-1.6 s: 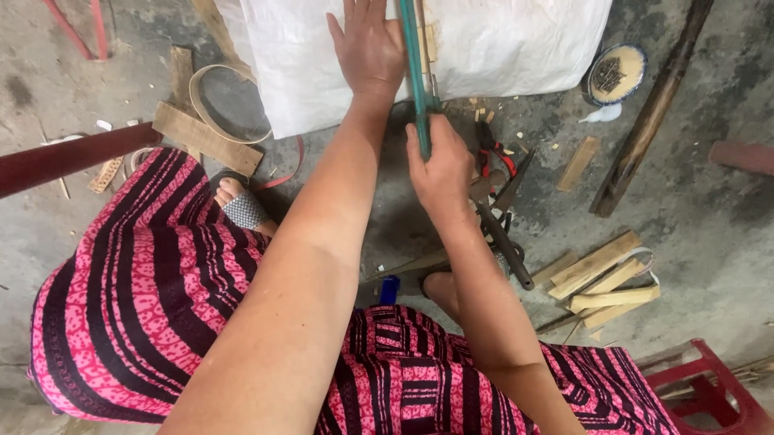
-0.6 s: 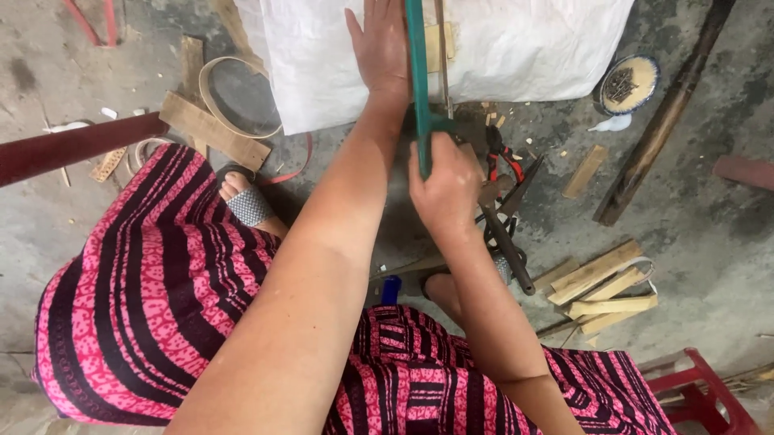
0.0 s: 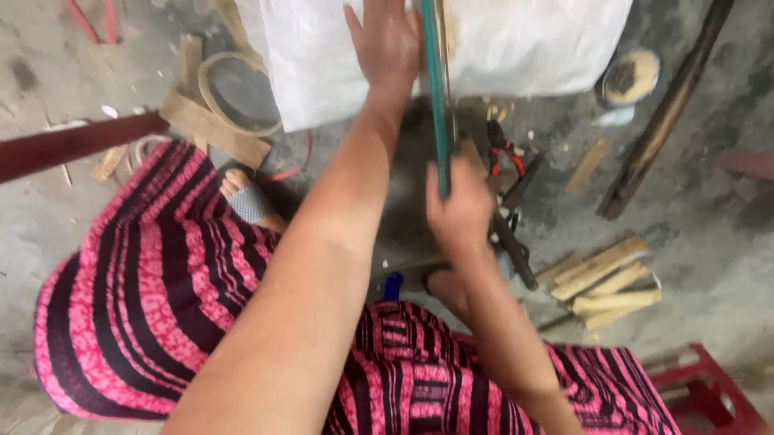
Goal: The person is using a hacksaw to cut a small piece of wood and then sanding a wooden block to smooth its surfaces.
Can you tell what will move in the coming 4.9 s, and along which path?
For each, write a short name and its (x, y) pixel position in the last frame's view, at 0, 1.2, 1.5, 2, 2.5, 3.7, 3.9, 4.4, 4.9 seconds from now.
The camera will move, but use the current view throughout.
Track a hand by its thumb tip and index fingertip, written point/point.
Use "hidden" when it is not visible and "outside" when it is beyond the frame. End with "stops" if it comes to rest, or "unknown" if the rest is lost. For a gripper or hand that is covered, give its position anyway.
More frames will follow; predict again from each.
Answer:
teal hacksaw: (438, 79) (430, 76) (431, 67) (454, 92) (432, 58) (442, 84) (451, 86) (436, 84) (442, 101)
small pale wood piece: (446, 34) (433, 35) (439, 38) (432, 42) (443, 40) (442, 34) (436, 30) (445, 26) (448, 24)
right hand: (429, 166)/(438, 163) (429, 155)/(437, 155) (427, 154)/(435, 150) (444, 188)/(451, 184) (422, 139)/(433, 130) (439, 167)/(446, 160) (444, 174)/(454, 162) (434, 178)/(442, 169) (443, 198)/(446, 189)

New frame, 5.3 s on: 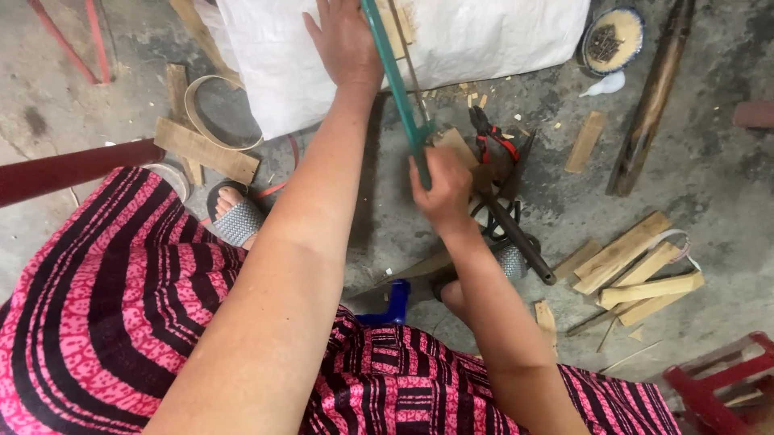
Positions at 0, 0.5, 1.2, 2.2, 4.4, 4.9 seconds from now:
teal hacksaw: (398, 82) (399, 64) (399, 70) (409, 92) (408, 99) (390, 59)
right hand: (415, 161)/(418, 154) (413, 135)/(419, 140) (407, 137)/(413, 134) (416, 172)/(420, 168) (415, 193)/(423, 185) (394, 124)/(402, 116)

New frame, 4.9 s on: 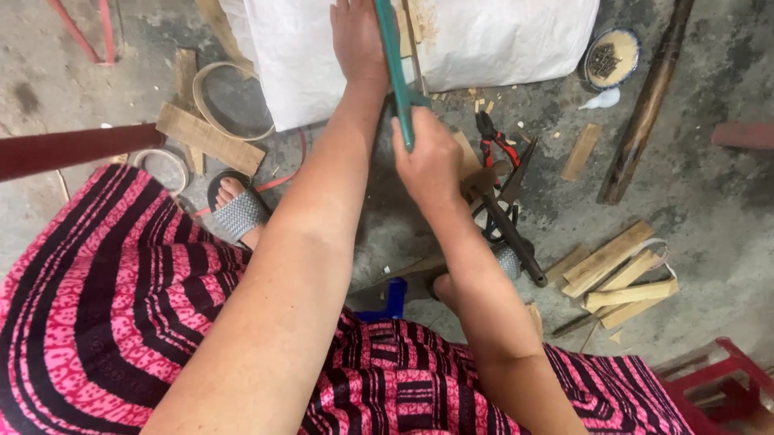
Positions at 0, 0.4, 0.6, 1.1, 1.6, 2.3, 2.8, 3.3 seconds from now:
teal hacksaw: (397, 60) (409, 69) (408, 65) (408, 71) (395, 72) (442, 95) (452, 127) (462, 143)
small pale wood piece: (408, 29) (420, 33) (421, 37) (418, 29) (396, 23) (400, 32) (371, 28) (351, 135)
left hand: (377, 7)/outside (387, 8)/outside (389, 7)/outside (380, 1)/outside (375, 5)/(377, 1) (369, 2)/outside (374, 28)/(370, 9) (342, 124)/(342, 127)
right hand: (397, 124)/(406, 116) (408, 150)/(416, 140) (403, 134)/(409, 132) (403, 135)/(413, 136) (394, 128)/(404, 145) (434, 151)/(439, 161) (445, 191)/(452, 183) (451, 212)/(463, 207)

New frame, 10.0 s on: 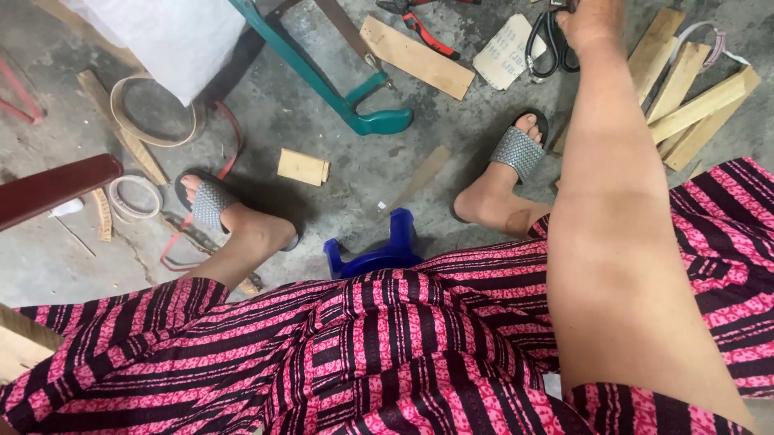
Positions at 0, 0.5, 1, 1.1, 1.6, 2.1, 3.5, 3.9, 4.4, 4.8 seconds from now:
teal hacksaw: (321, 58) (321, 58) (321, 58) (321, 58) (280, 16) outside outside stops
flat rectangular wooden block: hidden outside (89, 218) (109, 213) (143, 209) (156, 145) (195, 113) (198, 108) (194, 102) (212, 107)
sandpaper piece, maroon with pale back: (507, 52) (528, 23) outside outside (327, 50) (382, 14) (177, 64) (181, 45) (179, 59) (204, 44)
claw hammer with dark handle: (568, 10) (568, 48) stops
right hand: (566, 14)/outside (476, 43)/(503, 8) (475, 4)/(487, 13) outside/(412, 1) (316, 97)/(320, 66) (360, 68)/(367, 46) (212, 105)/(177, 94) (193, 98)/(165, 87) (215, 111)/(176, 102) (215, 98)/(183, 82)

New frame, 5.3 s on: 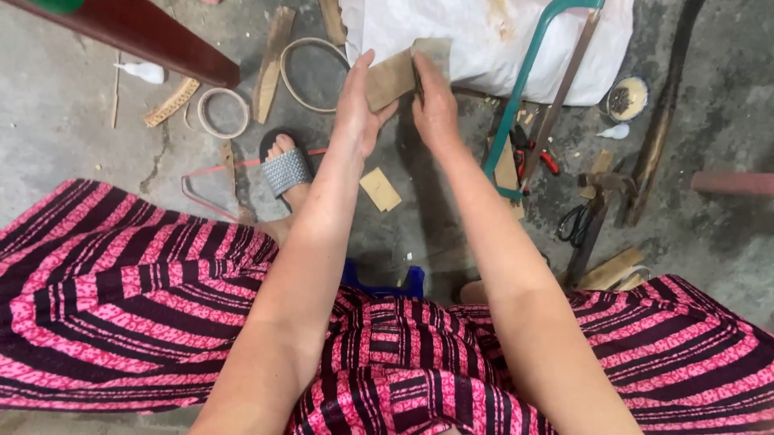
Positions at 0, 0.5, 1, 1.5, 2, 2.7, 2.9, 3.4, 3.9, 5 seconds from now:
flat rectangular wooden block: (398, 76) (392, 88) (418, 81) (403, 90) (407, 82) (400, 93) (407, 88) (405, 74) (419, 70) (412, 61)
sandpaper piece, maroon with pale back: (432, 58) (420, 66) (387, 87) (448, 70) (399, 72) (442, 63) (398, 81) (454, 41) (396, 69) (497, 73)
left hand: (359, 61)/(373, 50) (350, 70)/(373, 68) (350, 73)/(371, 76) (352, 72)/(376, 68) (352, 77)/(373, 77) (353, 77)/(377, 72) (353, 78)/(375, 74) (355, 69)/(377, 61) (353, 68)/(379, 65) (359, 58)/(384, 60)
right hand: (422, 99)/(417, 56) (421, 94)/(414, 69) (400, 114)/(384, 85) (434, 95)/(428, 71) (410, 110)/(399, 83) (430, 96)/(422, 69) (411, 112)/(402, 84) (453, 77)/(448, 45) (412, 101)/(392, 69) (509, 89)/(511, 71)

